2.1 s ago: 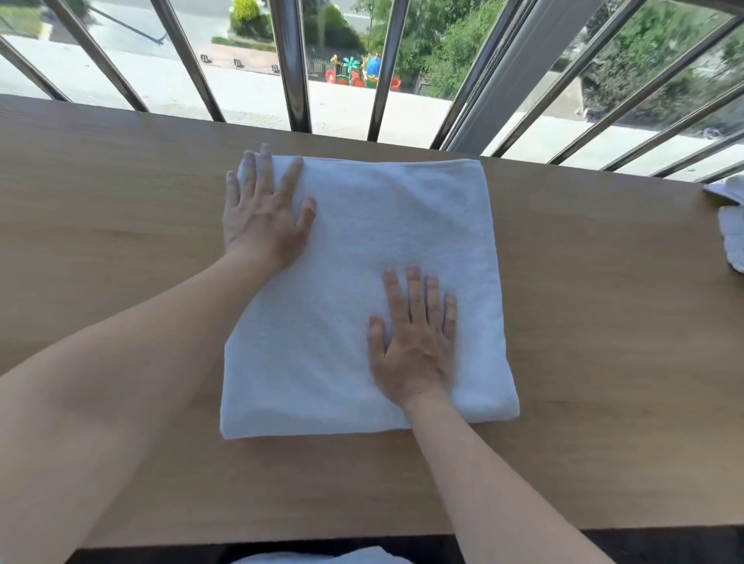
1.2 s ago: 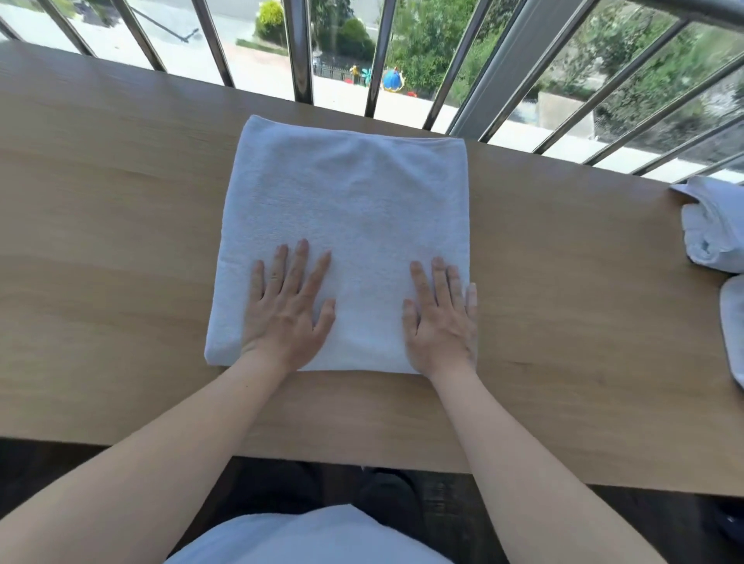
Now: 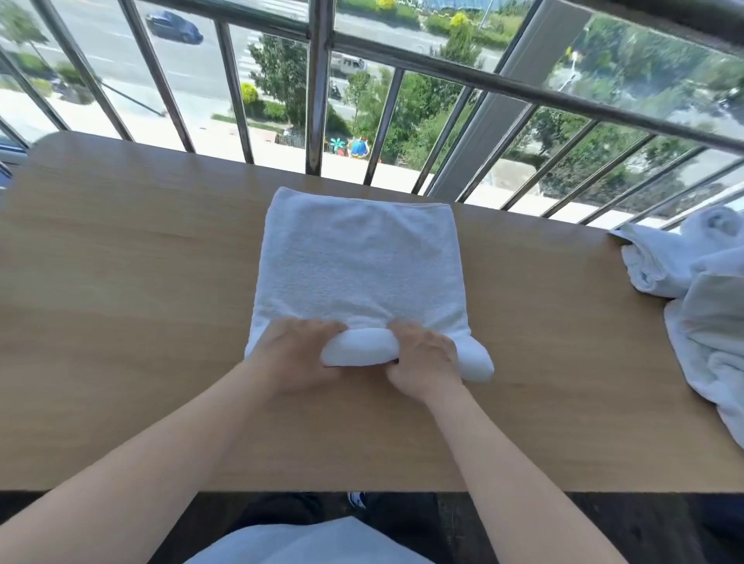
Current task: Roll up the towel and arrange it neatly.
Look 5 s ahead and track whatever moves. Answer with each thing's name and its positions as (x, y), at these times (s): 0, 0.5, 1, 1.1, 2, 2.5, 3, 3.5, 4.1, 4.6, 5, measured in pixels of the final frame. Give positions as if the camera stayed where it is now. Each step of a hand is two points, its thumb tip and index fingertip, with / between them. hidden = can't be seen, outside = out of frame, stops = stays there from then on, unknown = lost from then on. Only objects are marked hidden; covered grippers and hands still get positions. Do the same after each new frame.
white folded towel: (363, 285) (369, 267) (356, 254) (353, 257) (338, 257) (340, 247) (351, 241) (356, 243) (335, 251) (220, 234) (204, 219)
left hand: (343, 363)/(348, 334) (356, 246)/(311, 244) (345, 178)/(307, 192) (336, 175)/(300, 194) (355, 180)/(340, 178) (373, 195)/(362, 173) (358, 202)/(344, 171) (333, 189)/(296, 164) (284, 196)/(256, 165) (96, 165)/(65, 131) (78, 132)/(54, 105)
right hand: (393, 360)/(389, 333) (417, 258)/(420, 255) (388, 192)/(385, 183) (380, 187)/(383, 179) (367, 164)/(373, 185) (378, 193)/(375, 173) (399, 199)/(414, 176) (410, 202)/(431, 184) (380, 212)/(401, 195) (217, 181)/(247, 161) (197, 153)/(229, 142)

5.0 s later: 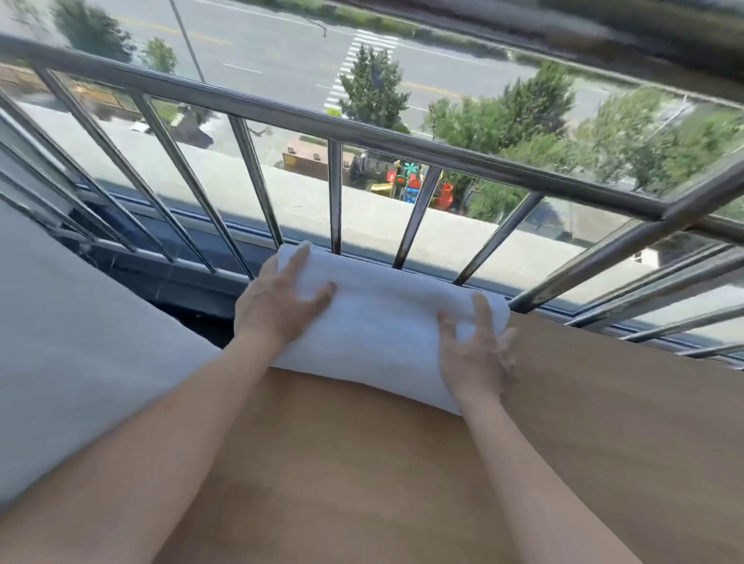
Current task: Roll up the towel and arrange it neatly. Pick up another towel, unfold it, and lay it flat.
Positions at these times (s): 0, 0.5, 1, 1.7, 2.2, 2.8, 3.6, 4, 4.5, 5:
left hand: (330, 283)/(302, 243) (331, 278)/(301, 241) (398, 339)/(391, 299) outside outside outside outside outside outside outside
right hand: (448, 312)/(476, 293) (449, 303)/(476, 288) (470, 384)/(487, 348) outside outside outside outside outside outside outside

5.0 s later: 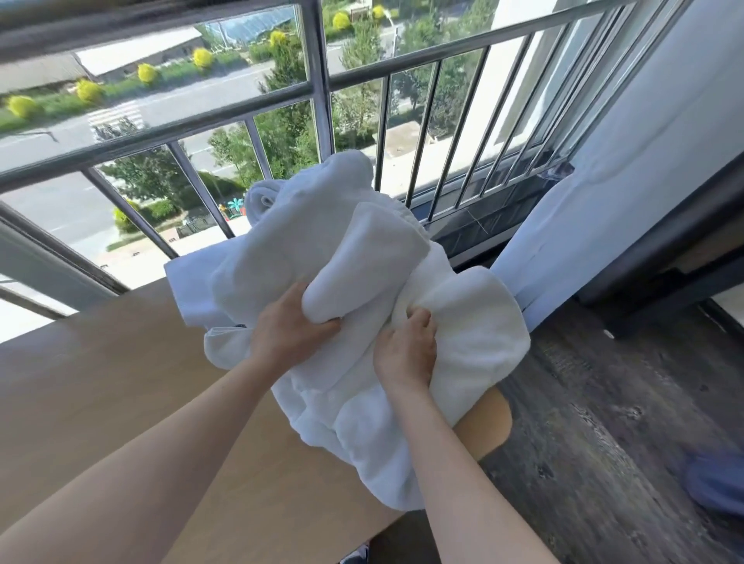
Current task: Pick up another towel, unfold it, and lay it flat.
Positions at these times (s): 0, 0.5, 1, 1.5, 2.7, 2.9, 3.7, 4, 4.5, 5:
white bath towel: (360, 320) (350, 322) (342, 307) (167, 355) outside outside outside outside outside outside
left hand: (340, 321)/(320, 283) (299, 314)/(279, 285) (273, 301)/(244, 261) outside outside outside outside outside outside outside
right hand: (397, 329)/(411, 314) (403, 339)/(427, 333) (401, 337)/(415, 324) (231, 367)/(242, 352) outside outside outside outside outside outside

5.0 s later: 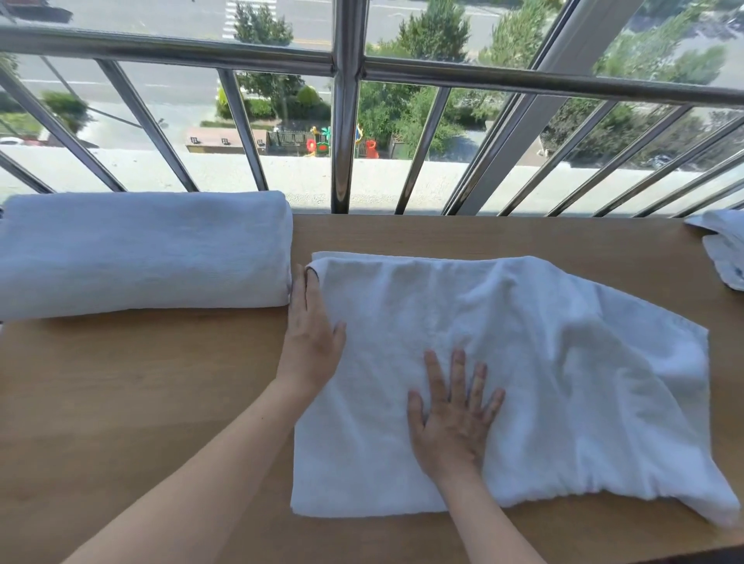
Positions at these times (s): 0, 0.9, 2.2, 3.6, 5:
white bath towel: (494, 384) (488, 380) (528, 381) (613, 387) (640, 374)
left hand: (339, 322)/(309, 274) (470, 437)/(469, 387) (605, 412)/(599, 366) outside/(720, 404) outside
right hand: (417, 393)/(439, 354) (506, 408)/(517, 376) (713, 346)/(707, 339) (712, 272)/(715, 279) (698, 276)/(707, 267)

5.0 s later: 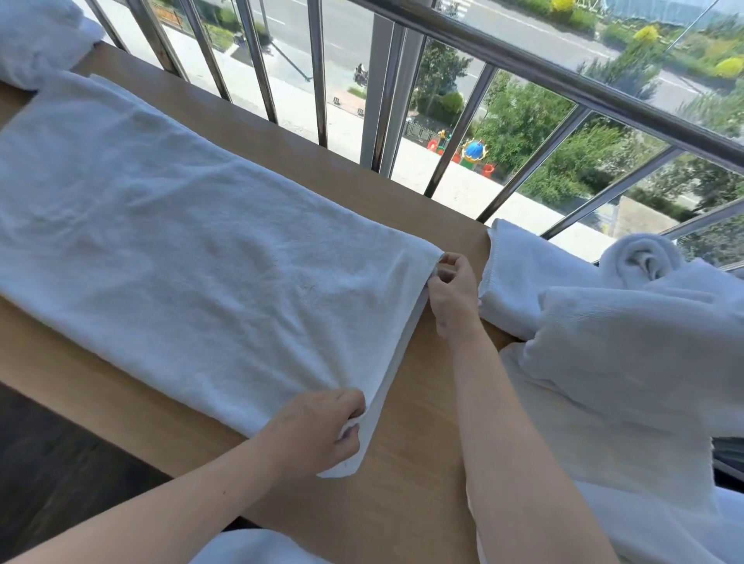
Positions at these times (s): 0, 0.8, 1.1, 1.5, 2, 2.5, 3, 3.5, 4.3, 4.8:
white bath towel: (203, 267) (201, 266) (195, 266) (184, 259) (152, 242) (189, 251) (198, 256) stops
left hand: (354, 423)/(346, 423) (357, 455)/(374, 404) (364, 444)/(385, 416) (340, 456)/(374, 436) (227, 305)/(245, 271) (255, 273)/(272, 237) (259, 279)/(275, 239) stops
right hand: (428, 269)/(435, 260) (440, 273)/(445, 254) (378, 288)/(396, 256) (374, 300)/(387, 268) (242, 316)/(280, 290) (268, 293)/(305, 276) (370, 326)/(414, 342) (391, 327)/(412, 348) (294, 268)/(327, 244) (345, 282)/(385, 271)

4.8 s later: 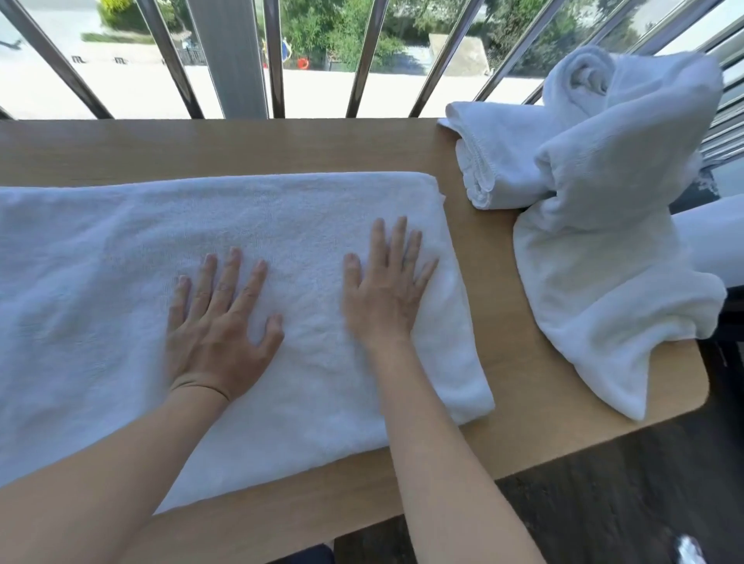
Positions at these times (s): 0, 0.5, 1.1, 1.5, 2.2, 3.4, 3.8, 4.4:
white bath towel: (186, 337) (191, 340) (179, 339) (138, 345) (137, 349) (142, 336) (123, 351) (123, 349)
left hand: (269, 314)/(253, 259) (270, 315)/(254, 260) (265, 310)/(255, 260) (228, 327)/(234, 282) (41, 355)/(46, 300) outside outside (35, 405)/outside
right hand: (357, 256)/(386, 220) (298, 315)/(321, 271) (337, 330)/(370, 288) (361, 316)/(389, 281) (86, 305)/(113, 249) (89, 302)/(117, 253) (95, 304)/(117, 252) (104, 315)/(113, 264)

